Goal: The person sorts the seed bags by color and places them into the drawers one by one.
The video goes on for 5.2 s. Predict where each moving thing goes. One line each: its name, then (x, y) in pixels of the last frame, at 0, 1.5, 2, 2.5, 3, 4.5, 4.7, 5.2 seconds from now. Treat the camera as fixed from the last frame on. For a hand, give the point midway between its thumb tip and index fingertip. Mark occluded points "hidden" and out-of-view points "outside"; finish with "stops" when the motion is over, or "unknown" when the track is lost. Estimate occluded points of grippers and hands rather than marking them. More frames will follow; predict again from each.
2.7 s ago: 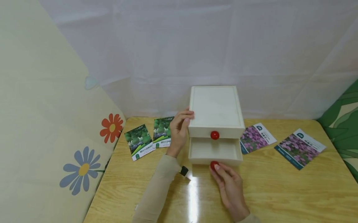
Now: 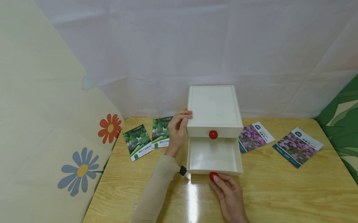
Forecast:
green vegetable seed packet: (138, 142) (138, 142) (138, 142) (138, 142) (139, 141) (137, 144) (133, 145) (137, 151)
left hand: (183, 117) (176, 120) (155, 127) (137, 134) (129, 139) (122, 145) (120, 147) (121, 151)
right hand: (210, 177) (193, 190) (184, 190) (172, 189) (165, 183) (157, 173) (157, 171) (158, 170)

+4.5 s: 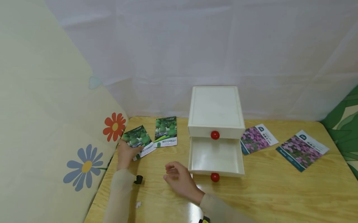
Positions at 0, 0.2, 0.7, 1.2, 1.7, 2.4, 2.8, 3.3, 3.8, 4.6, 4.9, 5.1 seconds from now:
green vegetable seed packet: (139, 142) (136, 144) (140, 149) (142, 156) (145, 158) (145, 159) (145, 162) (142, 159) (140, 154) (149, 154) (154, 155) (158, 155)
left hand: (126, 144) (124, 145) (124, 149) (127, 156) (129, 158) (121, 150) (123, 150) (119, 148) (115, 146) (123, 149) (127, 150) (131, 150)
right hand: (158, 171) (158, 170) (160, 168) (158, 162) (153, 160) (153, 160) (155, 157) (152, 156) (150, 158) (165, 155) (172, 153) (176, 153)

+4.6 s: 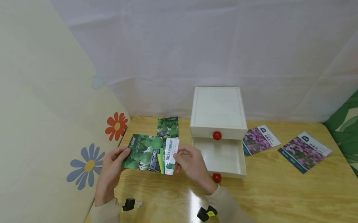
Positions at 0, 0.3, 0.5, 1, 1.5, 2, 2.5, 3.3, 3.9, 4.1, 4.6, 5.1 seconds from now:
green vegetable seed packet: (151, 154) (156, 155) (161, 155) (171, 155) (183, 156) (194, 157) (203, 158) (213, 158) (218, 157) (217, 157) (218, 155) (219, 152)
left hand: (125, 149) (129, 149) (133, 150) (142, 152) (153, 153) (163, 154) (173, 155) (182, 155) (187, 156) (187, 159) stops
right hand: (167, 155) (174, 153) (178, 153) (188, 154) (201, 156) (211, 158) (221, 158) (231, 158) (235, 157) (235, 156) (235, 154) (237, 153)

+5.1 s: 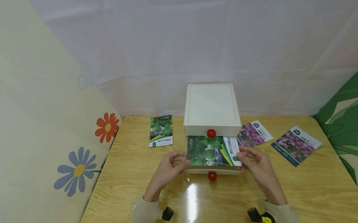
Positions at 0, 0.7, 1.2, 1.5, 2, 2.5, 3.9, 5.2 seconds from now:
green vegetable seed packet: (214, 151) (213, 147) (213, 146) (213, 145) (212, 144) (211, 144) (210, 146) (210, 146)
left hand: (183, 160) (183, 154) (182, 153) (182, 152) (183, 150) (183, 149) (178, 149) (150, 141)
right hand: (232, 150) (231, 150) (230, 147) (229, 146) (228, 147) (226, 147) (225, 148) (203, 155)

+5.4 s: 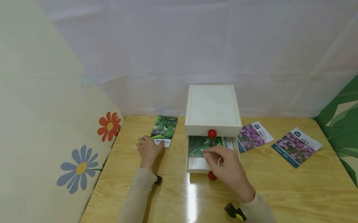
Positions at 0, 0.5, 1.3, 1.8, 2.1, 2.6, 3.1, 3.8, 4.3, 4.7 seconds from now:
green vegetable seed packet: (163, 131) (161, 131) (153, 138) (151, 143) (148, 146) (142, 149) (142, 152) (144, 153) (148, 153) (152, 154)
left hand: (148, 140) (146, 141) (136, 145) (131, 149) (126, 151) (119, 151) (119, 151) (118, 153) (119, 154) (122, 156)
right hand: (198, 155) (188, 156) (175, 154) (170, 152) (166, 151) (162, 146) (159, 143) (158, 145) (162, 146) (167, 148)

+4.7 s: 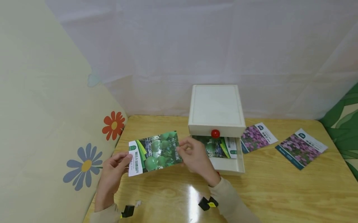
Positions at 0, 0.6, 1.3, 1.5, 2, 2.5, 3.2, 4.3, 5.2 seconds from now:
green vegetable seed packet: (155, 153) (163, 153) (171, 153) (173, 153) (179, 153) (183, 154) (189, 156) (198, 156) (206, 155)
left hand: (126, 155) (134, 154) (142, 153) (145, 152) (150, 152) (154, 152) (159, 152) (168, 153) (176, 152)
right hand: (171, 147) (179, 148) (188, 151) (190, 151) (195, 152) (200, 154) (206, 157) (215, 157) (223, 155)

